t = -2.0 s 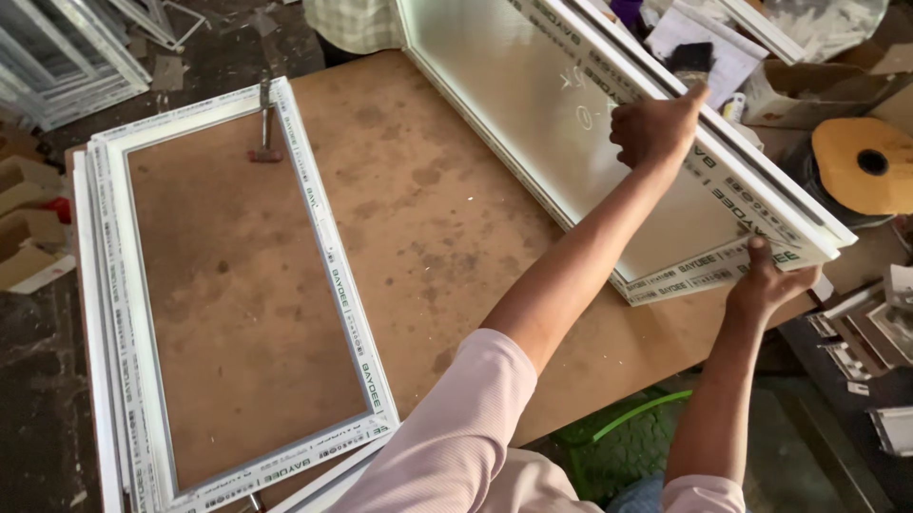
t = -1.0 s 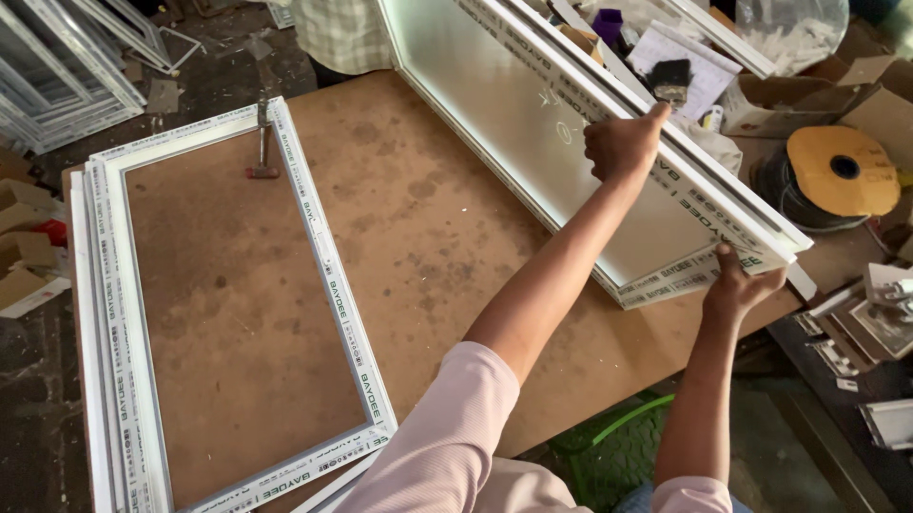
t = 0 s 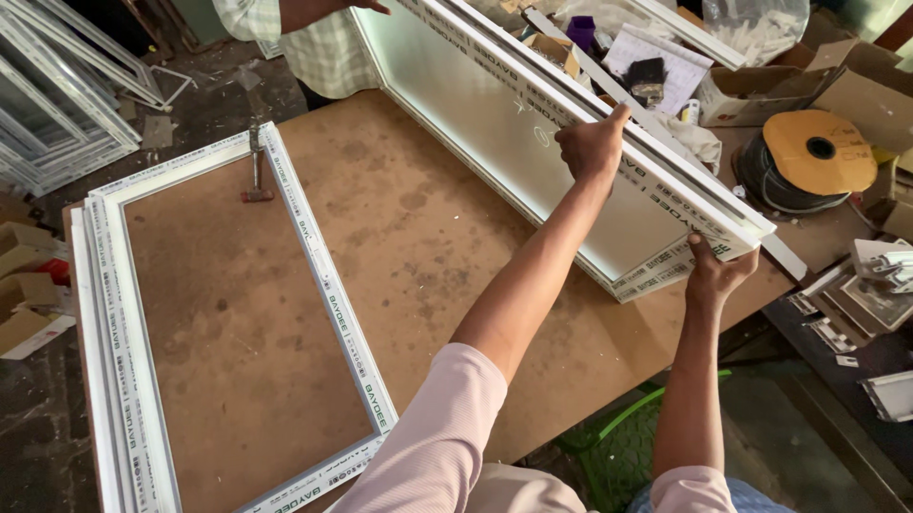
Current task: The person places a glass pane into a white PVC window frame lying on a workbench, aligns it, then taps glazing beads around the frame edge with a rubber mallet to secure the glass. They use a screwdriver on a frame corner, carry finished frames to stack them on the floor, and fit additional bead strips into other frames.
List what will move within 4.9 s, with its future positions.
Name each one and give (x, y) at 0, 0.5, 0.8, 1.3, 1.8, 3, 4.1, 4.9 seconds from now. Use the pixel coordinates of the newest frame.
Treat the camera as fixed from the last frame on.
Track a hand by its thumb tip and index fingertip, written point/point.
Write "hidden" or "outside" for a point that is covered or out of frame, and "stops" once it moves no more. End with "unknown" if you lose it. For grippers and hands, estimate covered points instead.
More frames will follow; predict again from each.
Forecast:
left hand: (632, 103)/(572, 138) (633, 99)/(574, 133) (632, 101)/(572, 136) (630, 100)/(565, 135) (632, 98)/(569, 132) (644, 91)/(570, 129) (641, 95)/(569, 132) (592, 113)/(584, 123)
right hand: (691, 223)/(737, 205) (692, 222)/(738, 204) (692, 223)/(741, 205) (690, 223)/(739, 203) (689, 222)/(741, 203) (700, 215)/(748, 196) (702, 215)/(746, 195) (672, 276)/(721, 260)

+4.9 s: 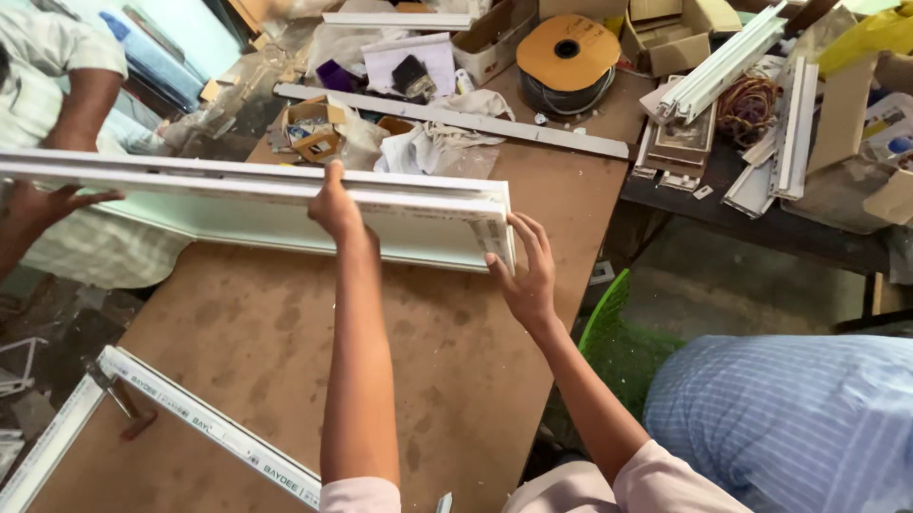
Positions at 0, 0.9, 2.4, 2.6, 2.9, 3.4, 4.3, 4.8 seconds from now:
white PVC window frame with glass pane: (292, 214) (298, 207) (318, 215) (318, 217) (309, 218) (305, 216) (307, 215) (309, 209)
right hand: (489, 253)/(511, 216) (507, 211)/(522, 193) unknown

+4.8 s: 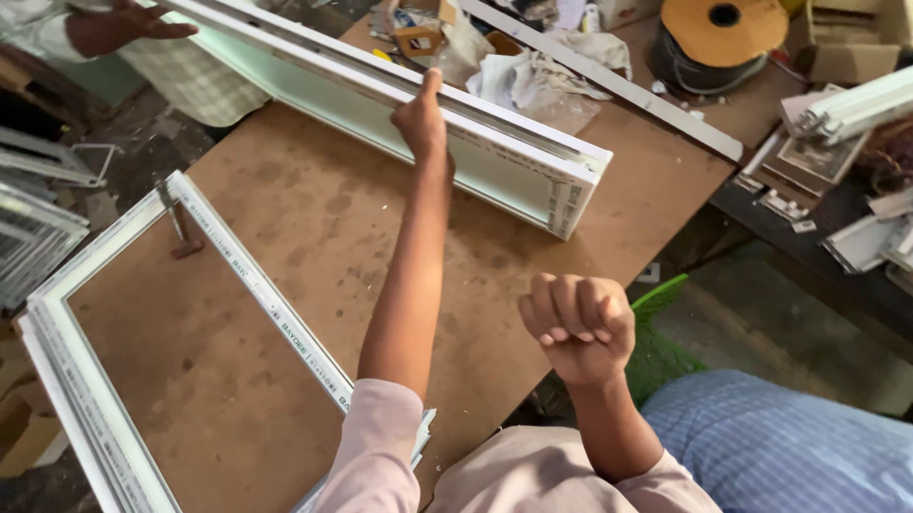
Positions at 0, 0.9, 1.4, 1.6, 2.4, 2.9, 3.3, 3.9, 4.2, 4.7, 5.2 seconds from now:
white PVC window frame with glass pane: (388, 111) (385, 110) (384, 107) (374, 106) (344, 141) (341, 157) (353, 157) stops
left hand: (432, 67)/(431, 85) (437, 63)/(434, 82) (436, 60)/(435, 77) (429, 65)/(427, 69) (387, 155)/(385, 150) (374, 186)/(380, 189) (372, 190)/(378, 195) (370, 190)/(375, 188) stops
right hand: (618, 302)/(603, 342) (548, 274)/(549, 293) (557, 250)/(574, 236) (555, 231)/(604, 181) (517, 257)/(528, 224) (498, 277)/(499, 244) (493, 284)/(490, 244) (495, 289)/(486, 244) (489, 283)/(484, 244) stops

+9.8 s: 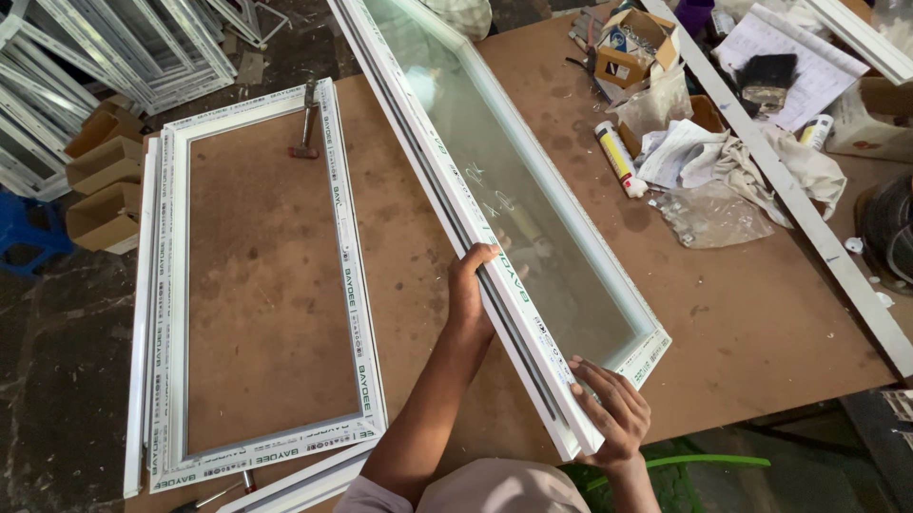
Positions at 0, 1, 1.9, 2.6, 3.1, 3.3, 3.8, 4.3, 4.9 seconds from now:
white PVC window frame with glass pane: (485, 202) (485, 212) (455, 233) (449, 230) (455, 229) (458, 230) (463, 222) (477, 208) (481, 192)
left hand: (491, 250)/(492, 230) (482, 289)/(483, 260) (470, 413)/(454, 369) (457, 405)/(444, 379) (456, 405)/(445, 383) (456, 403)/(444, 381) (454, 399)/(439, 377) (430, 363)/(422, 361) (424, 347)/(407, 358)
right hand: (562, 415)/(573, 379) (543, 415)/(548, 392) (481, 450)/(477, 421) (471, 467)/(453, 424) (530, 381)/(530, 365) (596, 302)/(619, 290) (612, 291)/(625, 285) (613, 289)/(635, 284) (613, 292)/(634, 288)

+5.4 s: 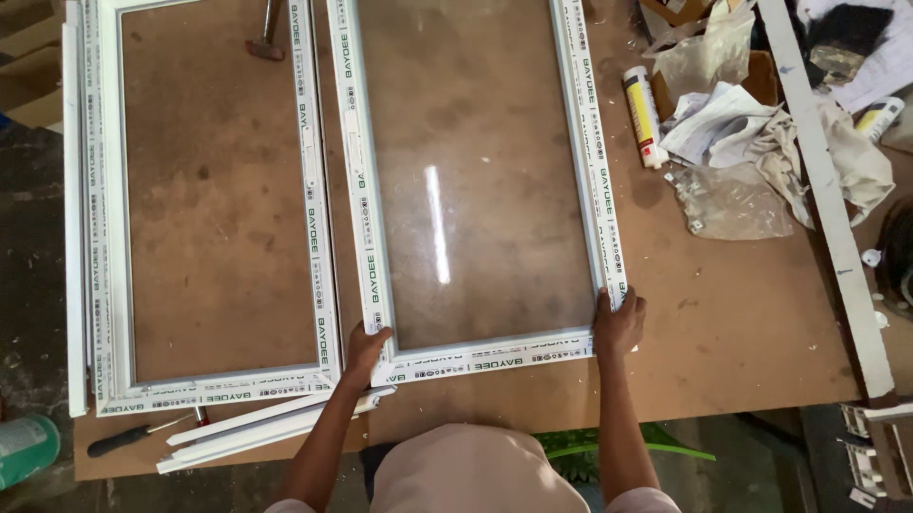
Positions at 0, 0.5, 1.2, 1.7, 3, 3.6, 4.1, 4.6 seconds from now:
white PVC window frame with glass pane: (474, 154) (473, 149) (467, 154) (461, 154) (460, 162) (461, 162) (456, 164) (446, 169)
left hand: (392, 326)/(389, 323) (396, 324)/(391, 321) (397, 322)/(369, 319) (392, 321)/(382, 320) (394, 324)/(378, 326) (392, 325)/(377, 328) (391, 324)/(377, 327) (388, 328)/(371, 334)
right hand: (603, 288)/(627, 285) (603, 286)/(628, 284) (597, 284)/(624, 283) (588, 279)/(619, 280) (586, 281)/(613, 282) (586, 281)/(614, 281) (584, 282)/(609, 282) (399, 337)/(413, 314)

